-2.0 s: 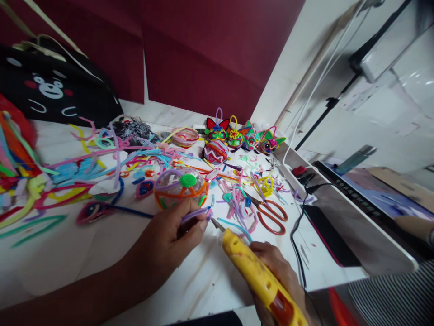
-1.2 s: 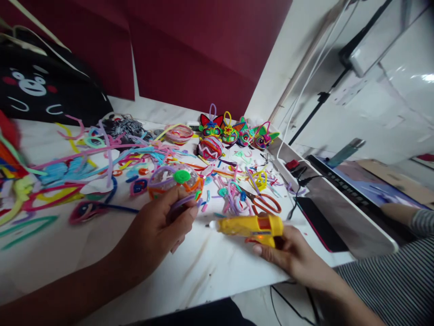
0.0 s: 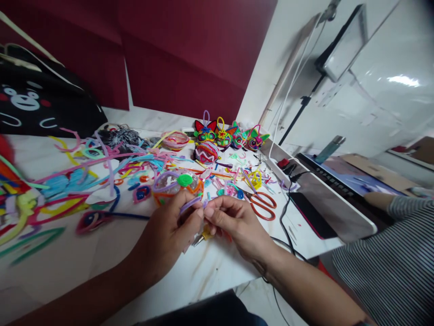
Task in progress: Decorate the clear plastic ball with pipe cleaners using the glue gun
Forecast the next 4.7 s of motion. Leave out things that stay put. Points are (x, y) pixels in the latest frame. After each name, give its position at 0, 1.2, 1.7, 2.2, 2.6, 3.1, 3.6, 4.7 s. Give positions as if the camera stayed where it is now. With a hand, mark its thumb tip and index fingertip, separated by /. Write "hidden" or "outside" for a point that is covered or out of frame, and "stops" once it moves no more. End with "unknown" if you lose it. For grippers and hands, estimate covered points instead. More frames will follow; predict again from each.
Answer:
purple pipe cleaner loop: (192, 205) (191, 207) (198, 225) (200, 227) (202, 230) (202, 231) (204, 233) (207, 232)
left hand: (203, 209)/(196, 218) (198, 211)/(194, 208) (201, 203)/(198, 218) (202, 207)/(202, 220) (207, 209)/(205, 222) (204, 210)/(202, 224) (206, 210)/(200, 226) (207, 212)/(206, 214)
right hand: (202, 215)/(206, 216) (194, 214)/(202, 215) (205, 214)/(209, 216) (212, 218)/(217, 215) (212, 216)/(216, 217) (211, 216)/(215, 218) (212, 213)/(212, 217) (209, 220)/(212, 220)

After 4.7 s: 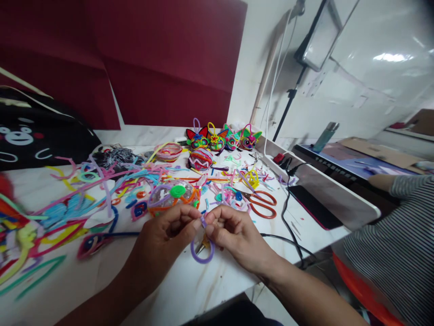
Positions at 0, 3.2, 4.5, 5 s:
right hand: (201, 230)/(206, 229) (226, 210)/(223, 216) (227, 212)/(225, 216) (225, 219)/(225, 223)

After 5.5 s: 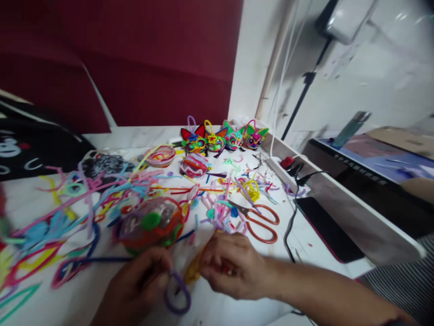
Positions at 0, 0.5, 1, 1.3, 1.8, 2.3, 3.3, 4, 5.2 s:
purple pipe cleaner loop: hidden (170, 291) (170, 290) (168, 293) (173, 293) (172, 297) (173, 304) stops
right hand: (203, 275)/(204, 273) (178, 306)/(183, 300) (166, 288)/(172, 276) (170, 277)/(174, 280) (177, 275)/(179, 276) (177, 275)/(178, 277) (178, 280)/(181, 281) (180, 278)/(180, 280) (179, 281)/(181, 284)

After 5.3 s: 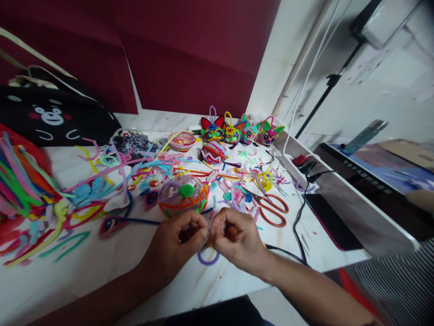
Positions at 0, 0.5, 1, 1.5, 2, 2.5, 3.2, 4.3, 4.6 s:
right hand: (212, 235)/(214, 237) (212, 233)/(214, 235) (211, 234)/(214, 236) (208, 239)/(209, 236) (208, 235)/(211, 237) (209, 234)/(211, 235) (208, 233)/(211, 237) (206, 237)/(208, 240) (202, 250)/(203, 238)

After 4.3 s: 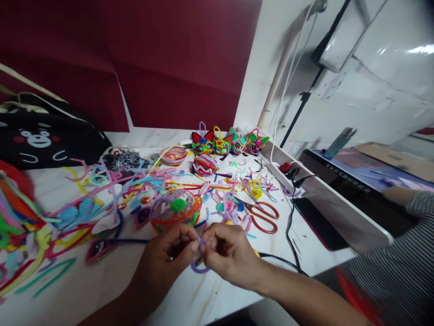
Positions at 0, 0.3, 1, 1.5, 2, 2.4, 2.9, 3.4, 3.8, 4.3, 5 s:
purple pipe cleaner loop: (200, 257) (199, 257) (198, 266) (199, 269) (200, 265) (201, 260) (203, 259) (206, 260) (204, 254) stops
left hand: (198, 243)/(195, 247) (195, 243)/(193, 246) (191, 244)/(184, 248) (187, 246)/(181, 251) (187, 243)/(180, 248) (191, 242)/(186, 245) (191, 242)/(188, 245) (194, 241)/(189, 244) (193, 239)/(186, 242) (193, 240)/(190, 242) (197, 243)/(196, 250)
right hand: (200, 251)/(201, 254) (196, 265)/(197, 252) (205, 243)/(188, 257) (208, 256)/(191, 257) (210, 254)/(190, 254) (209, 262)/(197, 259) (211, 245)/(190, 248) (209, 249)/(194, 253) (203, 257)/(193, 250) (196, 245)/(201, 246) (207, 245)/(210, 250)

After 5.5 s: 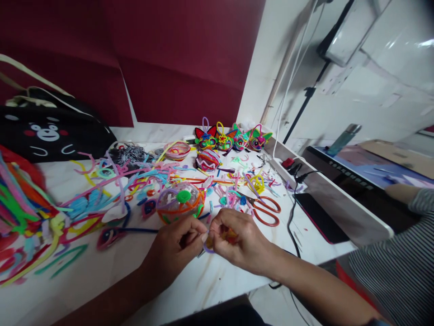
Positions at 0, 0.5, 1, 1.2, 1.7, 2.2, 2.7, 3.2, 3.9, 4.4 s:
purple pipe cleaner loop: (208, 240) (209, 244) (211, 247) (212, 249) (217, 247) hidden hidden hidden (229, 222) (231, 213)
left hand: (203, 234)/(201, 241) (203, 235)/(201, 242) (204, 236)/(203, 245) (205, 238)/(204, 248) (208, 239)/(212, 248) (214, 238)/(218, 247) (215, 239)/(216, 244) (218, 235)/(217, 239) (229, 228)/(222, 246) (222, 229)/(217, 244)
right hand: (213, 237)/(214, 241) (212, 237)/(215, 242) (214, 239)/(216, 245) (215, 239)/(218, 247) (223, 241)/(223, 252) (227, 242)/(227, 249) (224, 241)/(224, 244) (220, 246)/(227, 245) (225, 254)/(232, 246) (229, 253)/(225, 242)

